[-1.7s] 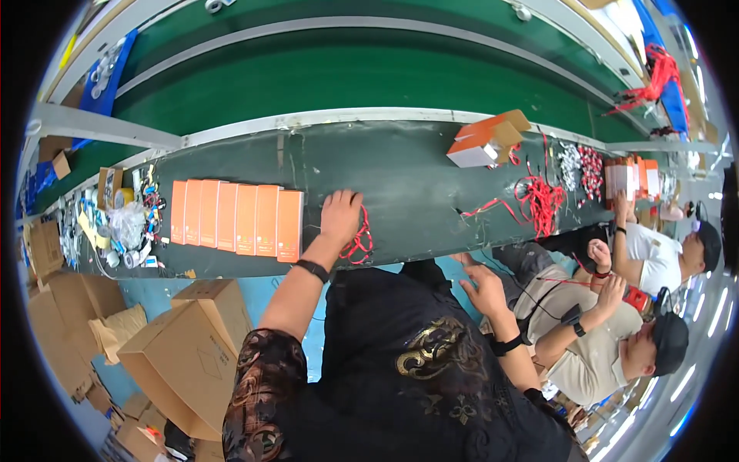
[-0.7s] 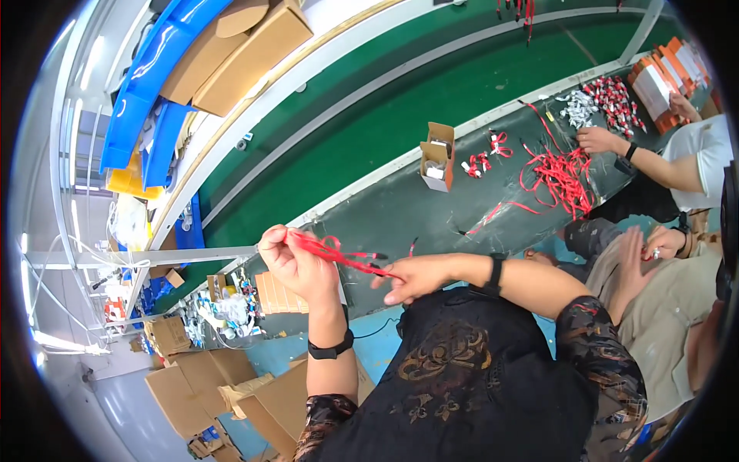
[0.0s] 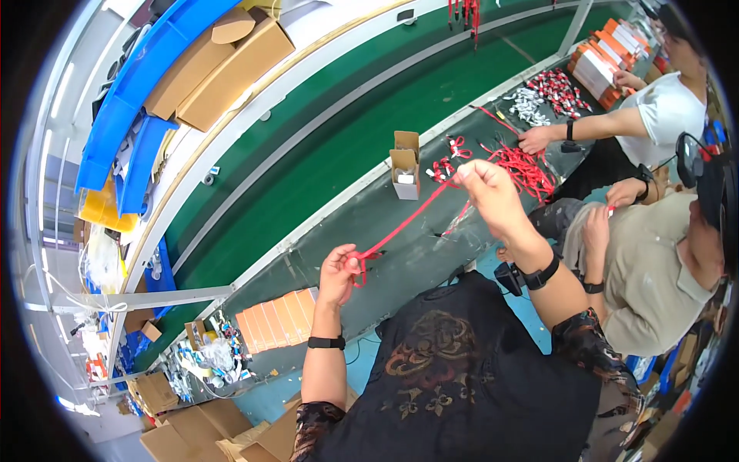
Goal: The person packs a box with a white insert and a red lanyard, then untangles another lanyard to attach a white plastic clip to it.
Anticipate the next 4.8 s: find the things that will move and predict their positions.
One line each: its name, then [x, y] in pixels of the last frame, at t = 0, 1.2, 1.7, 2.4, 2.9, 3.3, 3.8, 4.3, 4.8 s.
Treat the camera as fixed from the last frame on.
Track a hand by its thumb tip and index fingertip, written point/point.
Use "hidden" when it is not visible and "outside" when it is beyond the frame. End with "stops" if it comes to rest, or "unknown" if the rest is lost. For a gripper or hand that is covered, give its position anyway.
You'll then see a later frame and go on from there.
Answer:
red lanyard: [404, 223] [410, 209] [410, 178] [351, 238] [369, 221] [382, 208] [355, 245] [353, 262] [381, 237]
left hand: [351, 256]/[352, 246] [389, 199]/[385, 186] [374, 179]/[374, 175] [289, 219]/[296, 221] [341, 251]/[358, 208] [368, 220]/[382, 221] [347, 246]/[357, 250] [353, 262]/[361, 271] [378, 240]/[387, 255]
right hand: [459, 171]/[455, 185] [420, 217]/[420, 217] [415, 211]/[401, 192] [389, 239]/[401, 237] [358, 259]/[376, 249] [373, 185]/[390, 182] [501, 106]/[502, 105] [505, 112]/[507, 112] [475, 153]/[473, 153]

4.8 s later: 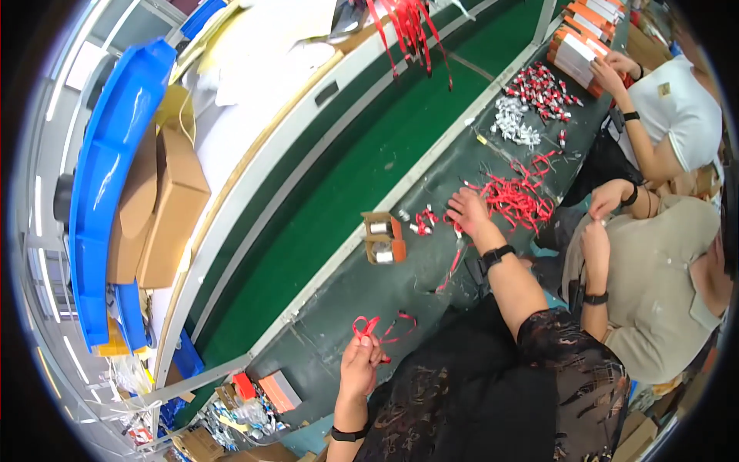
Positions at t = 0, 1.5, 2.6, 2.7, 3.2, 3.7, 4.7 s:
red lanyard: [366, 329] [383, 341] [389, 337] [380, 329] [400, 313] [399, 247] hidden
orange and white box: [386, 249] [386, 249] [386, 249] [386, 249] [386, 249] [386, 249] [331, 330]
white plastic clip: hidden [438, 215] [375, 309] [366, 321] [378, 278] [389, 240] hidden
left hand: [362, 335]/[374, 345] [380, 349]/[394, 353] [382, 343]/[391, 342] [384, 342]/[388, 341] [391, 325]/[389, 314] [397, 287]/[376, 274] [378, 310]/[342, 303]
right hand: [458, 188]/[457, 186] [438, 223]/[439, 217] [400, 340]/[401, 338] [383, 324]/[382, 320] [401, 312]/[386, 298] [399, 247]/[393, 240] [368, 318]/[361, 315]

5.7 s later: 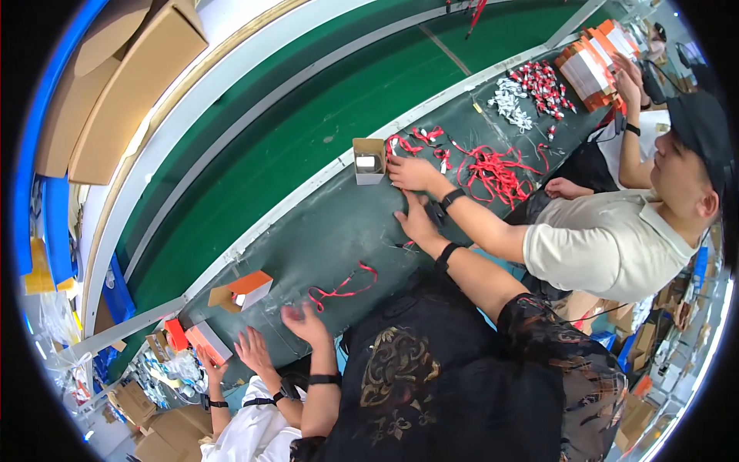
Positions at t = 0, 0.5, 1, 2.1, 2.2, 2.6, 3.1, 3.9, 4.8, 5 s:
orange and white box: [369, 163] [369, 163] [369, 163] [339, 256] [333, 271] [323, 298] [315, 336] [348, 412] [441, 380] [437, 396]
bundled red lanyard with white clip: [398, 144] [398, 144] [395, 150] [331, 276] [326, 293] [314, 302] [304, 329] hidden hidden hidden
left hand: [299, 306]/[283, 310] [316, 308]/[309, 301] [330, 271]/[315, 262] [358, 247]/[329, 239] [353, 258]/[324, 253] [346, 284]/[318, 280] [349, 302]/[293, 282] [351, 326]/[286, 310] [356, 301]/[344, 256] [348, 306]/[345, 268]
right hand: [398, 216]/[405, 193] [387, 203]/[397, 188] [394, 151]/[401, 149] [349, 247]/[349, 236] [347, 268]/[345, 251] [350, 305]/[334, 284] [361, 317]/[343, 289] [345, 336]/[331, 312] [394, 296]/[376, 283] [390, 308]/[373, 295]

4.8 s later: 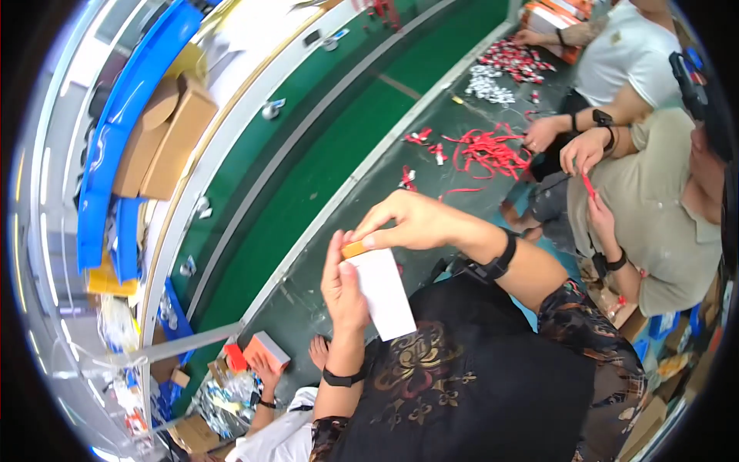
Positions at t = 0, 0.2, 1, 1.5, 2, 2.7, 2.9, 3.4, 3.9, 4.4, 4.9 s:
red lanyard: [366, 294] [366, 294] [366, 294] [367, 294] [334, 293] [322, 279] [317, 273] [343, 296] [374, 322] [379, 254] [363, 280]
orange and white box: [380, 286] [371, 293] [281, 315] [264, 330] [251, 324] hidden hidden hidden hidden hidden hidden
left hand: [345, 262]/[338, 235] [340, 267]/[340, 243] [297, 309]/[266, 311] [283, 317]/[264, 316] [356, 297]/[356, 281] [293, 248]/[294, 234] [258, 252]/[255, 239] [350, 290]/[353, 274] [320, 289]/[358, 280] [365, 267]/[374, 273] [356, 294]/[365, 299]
right hand: [367, 247]/[355, 242] [365, 258]/[353, 252] [392, 253]/[388, 236] [391, 297]/[388, 288] [343, 291]/[347, 293] [320, 249]/[311, 249] [322, 265]/[317, 278] [352, 306]/[363, 301] [334, 287]/[345, 279] [387, 206]/[394, 208] [483, 103]/[483, 102]

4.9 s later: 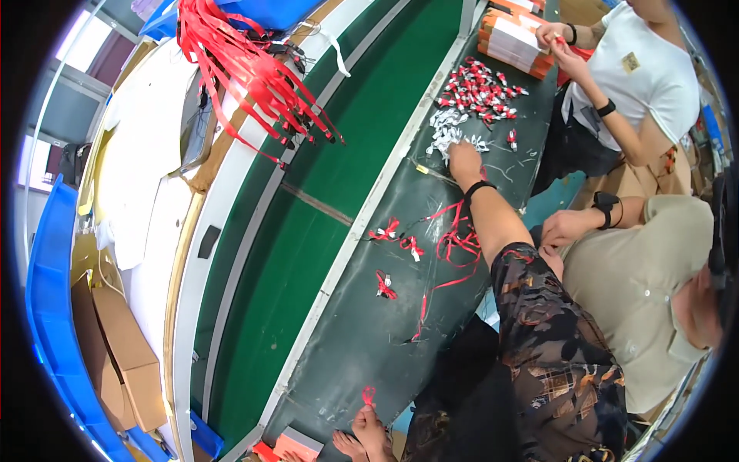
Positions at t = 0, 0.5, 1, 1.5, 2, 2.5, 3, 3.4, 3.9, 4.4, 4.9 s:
red lanyard: [368, 397] [353, 370] [342, 422] [328, 454] [351, 430] [374, 379] [370, 254] [376, 260] stops
red lanyard: [428, 295] [428, 295] [428, 295] [428, 295] [428, 295] [428, 295] [428, 295] [425, 303] [465, 353] [446, 434] [482, 390]
white plastic clip: hidden [386, 292] [331, 433] [324, 449] [343, 425] [362, 375] [364, 253] stops
left hand: [365, 406]/[374, 407] [346, 385]/[358, 380] [350, 410]/[362, 404] [346, 427]/[349, 421] [359, 420]/[345, 414] [405, 390]/[363, 384] [407, 405]/[391, 397] [416, 400]/[404, 391] [447, 357]/[442, 347] outside [378, 409]/[377, 385]
right hand: [454, 152]/[453, 150] [397, 278]/[389, 269] [347, 406]/[345, 402] [338, 416]/[333, 413] [352, 409]/[341, 404] [372, 365]/[365, 359] [374, 248]/[371, 243] [438, 283]/[437, 279] [447, 353]/[449, 345] [479, 293]/[481, 286] [472, 273]/[472, 283]

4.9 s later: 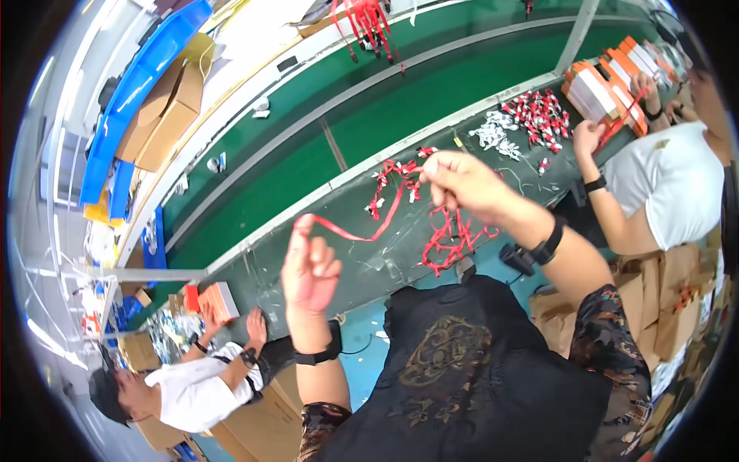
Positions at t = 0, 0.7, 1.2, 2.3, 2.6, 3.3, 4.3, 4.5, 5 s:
red lanyard: [367, 239] [394, 227] [359, 259] [367, 203] [343, 206] [356, 229] [340, 228] [354, 229] [344, 204]
white plastic clip: hidden hidden hidden [388, 220] [382, 216] [367, 207] [361, 233] [363, 235] [346, 209]
left hand: [297, 236]/[312, 220] [381, 257]/[386, 252] [344, 269]/[314, 270] [318, 224]/[363, 183] [323, 237]/[348, 185] [399, 239]/[408, 233] [368, 236]/[378, 234] [368, 241]/[376, 237] [348, 215]/[336, 207]
right hand: [422, 171]/[421, 186] [460, 178]/[457, 171] [470, 133]/[473, 133] [386, 210]/[383, 211] [369, 229]/[368, 225] [385, 217]/[381, 209] [377, 239]/[376, 232] [388, 255]/[380, 248] [472, 228]/[466, 221]

